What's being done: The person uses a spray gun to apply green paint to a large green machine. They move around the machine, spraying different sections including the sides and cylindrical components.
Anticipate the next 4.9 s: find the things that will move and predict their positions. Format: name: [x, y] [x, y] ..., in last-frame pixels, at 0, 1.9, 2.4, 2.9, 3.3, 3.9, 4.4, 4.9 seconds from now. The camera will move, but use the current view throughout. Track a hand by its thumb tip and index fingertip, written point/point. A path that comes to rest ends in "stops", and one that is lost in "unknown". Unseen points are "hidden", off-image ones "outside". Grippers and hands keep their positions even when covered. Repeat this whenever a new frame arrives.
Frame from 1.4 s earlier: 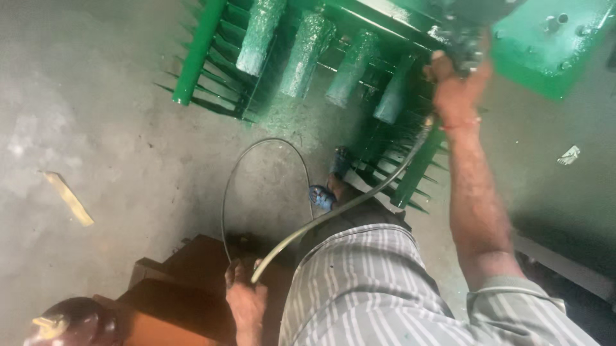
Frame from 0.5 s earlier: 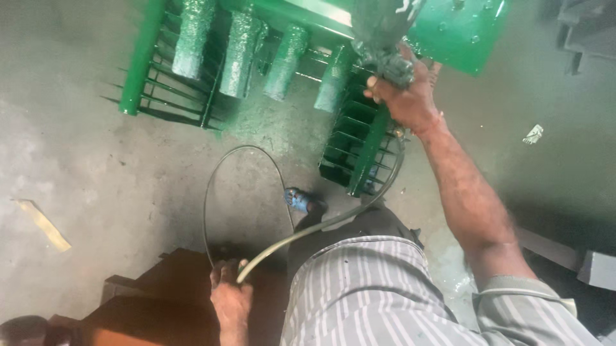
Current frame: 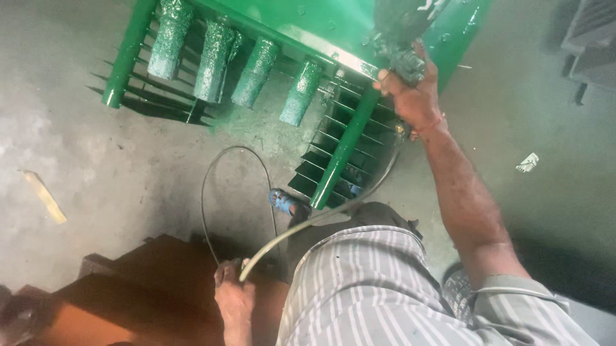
paint spray gun with cup: [400, 40] hidden hidden [339, 59] [394, 58] [425, 47] [399, 39] [425, 36]
long air hose: [322, 216] [247, 152] [252, 172] [259, 173] [282, 181] [343, 199] [368, 229] [420, 222]
left hand: [246, 275]/[238, 261] [181, 215]/[178, 211] [173, 234]/[166, 223] [177, 230]/[174, 221] [194, 230]/[186, 219] [284, 289]/[277, 278] [351, 328]/[340, 316] [403, 320]/[394, 311]

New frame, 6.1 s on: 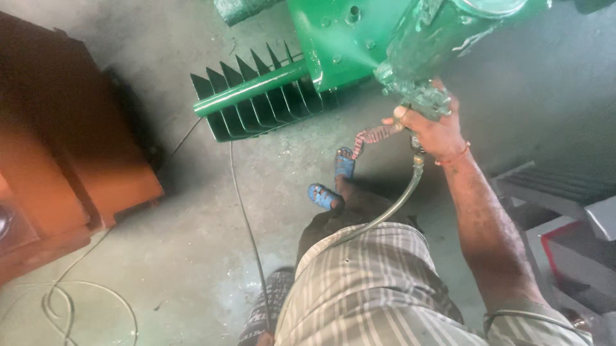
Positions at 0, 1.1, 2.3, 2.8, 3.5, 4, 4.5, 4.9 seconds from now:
paint spray gun with cup: [424, 62] [372, 31] [485, 32] [442, 14] outside outside [436, 42] [478, 23]
long air hose: [371, 225] [381, 207] [423, 217] [405, 196] [409, 187] [411, 186] [397, 192] [426, 203]
left hand: [292, 318]/[283, 316] [345, 315]/[338, 310] [372, 301]/[357, 286] [368, 288]/[350, 277] [361, 280]/[340, 269] [352, 263]/[333, 259] [352, 283]/[332, 270] [348, 273]/[329, 261]
right hand: [403, 104]/[408, 81] [370, 76]/[370, 57] [477, 83]/[473, 58] [436, 54]/[436, 30] [455, 33]/[468, 15] [474, 31]/[485, 14] [419, 47]/[426, 37] [470, 55]/[469, 24]

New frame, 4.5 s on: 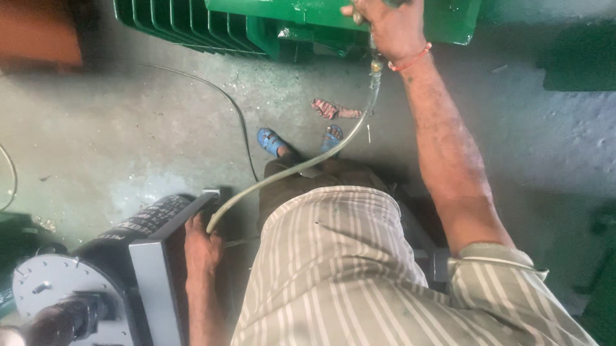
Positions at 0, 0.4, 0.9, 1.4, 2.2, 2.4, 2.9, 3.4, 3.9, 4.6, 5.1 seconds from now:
paint spray gun with cup: [375, 12] [414, 6] [422, 11] [416, 39] [330, 13] outside outside outside outside outside [528, 63]
long air hose: [303, 166] [321, 188] [307, 187] [283, 188] [238, 176] [237, 159] [218, 138] [224, 131] [234, 118] [246, 160] [304, 185]
left hand: [213, 230]/[201, 211] [212, 219]/[201, 201] [194, 201]/[187, 178] [179, 169]/[170, 155] [149, 165]/[139, 157] [150, 158]/[144, 151] [141, 147]/[137, 143] [142, 143]/[139, 142] [149, 135]/[142, 129] [163, 151]/[155, 137] [204, 163]/[196, 148]
right hand: [359, 10]/outside [393, 40]/[407, 4] [385, 64]/[397, 40] [354, 102]/[370, 89] [308, 91]/[339, 57] [316, 65]/[352, 31] [310, 35]/outside [314, 5]/outside outside [340, 59]/[370, 35] [447, 113]/[464, 99]

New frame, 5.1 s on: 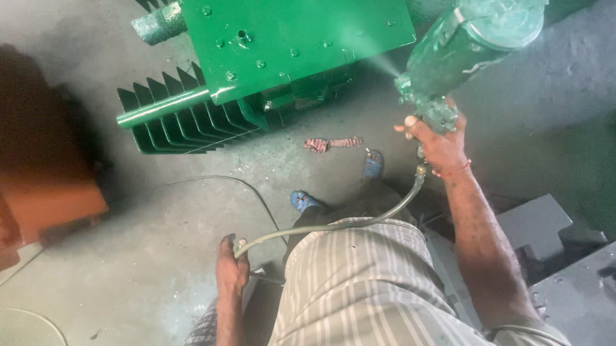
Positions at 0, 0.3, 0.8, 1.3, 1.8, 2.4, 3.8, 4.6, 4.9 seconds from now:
paint spray gun with cup: [448, 62] [445, 51] [414, 25] [454, 8] [358, 10] outside outside outside outside
long air hose: [332, 227] [368, 218] [400, 211] [431, 180] [396, 181] [475, 118] [521, 105] [511, 78] [506, 55]
left hand: [242, 244]/[230, 235] [280, 249]/[267, 234] [334, 261]/[315, 259] [358, 227]/[341, 223] [326, 225]/[313, 227] [413, 184]/[401, 196] [459, 190]/[449, 198] [472, 177]/[460, 180] [471, 158]/[459, 162]
right hand: [413, 118]/[420, 103] [431, 109]/[432, 96] [425, 74]/[411, 52] [461, 66]/[448, 53] [378, 49]/[361, 25] outside outside outside outside

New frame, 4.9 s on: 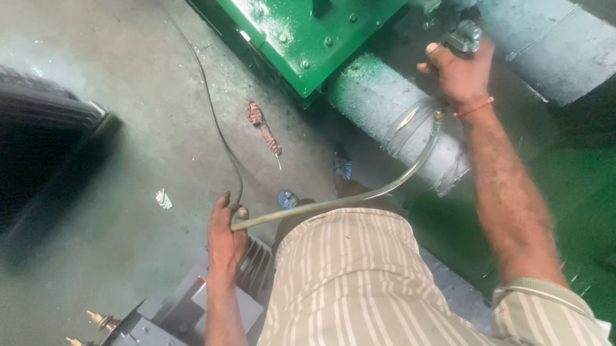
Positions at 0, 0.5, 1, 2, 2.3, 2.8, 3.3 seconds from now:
paint spray gun with cup: [457, 24] [501, 1] outside outside outside outside outside
long air hose: [346, 200] [388, 198] [424, 180] [439, 182] [430, 178] [435, 152] [403, 153]
left hand: [240, 210]/[236, 205] [274, 190]/[262, 179] [328, 173]/[311, 162] [364, 258]/[362, 248] [367, 260]/[359, 254] [382, 225]/[374, 228] [351, 223]/[344, 233]
right hand: [433, 46]/[460, 29] [481, 40]/[504, 17] [485, 33]/[490, 3] [469, 3]/outside outside outside outside

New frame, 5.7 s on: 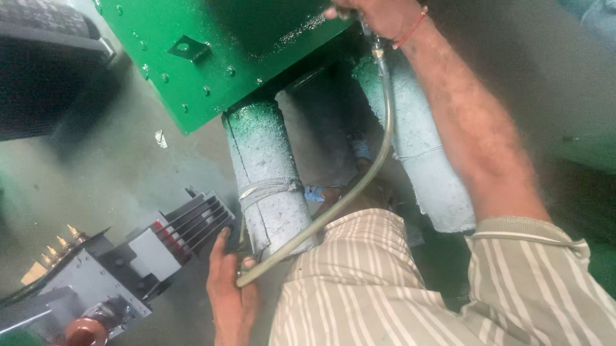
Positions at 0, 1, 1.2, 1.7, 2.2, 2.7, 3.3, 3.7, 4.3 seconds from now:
paint spray gun with cup: [366, 24] [194, 28] outside outside outside outside [466, 9] [429, 27] outside
long air hose: [337, 207] [279, 210] [278, 213] [301, 194] [301, 177] [312, 176] [320, 253] [312, 258] [365, 209]
left hand: [248, 258]/[242, 260] [195, 261]/[190, 255] [194, 260]/[191, 253] [225, 244]/[214, 241] [227, 240]/[220, 245] [230, 229]/[221, 231] [226, 252]/[214, 240] [220, 263]/[213, 254] [299, 295]/[301, 285]
right hand: outside/[336, 9] [258, 71]/[238, 36] [323, 49]/[330, 25] outside outside outside [426, 88]/[433, 66] [402, 85]/[408, 75] [360, 43]/[375, 12]

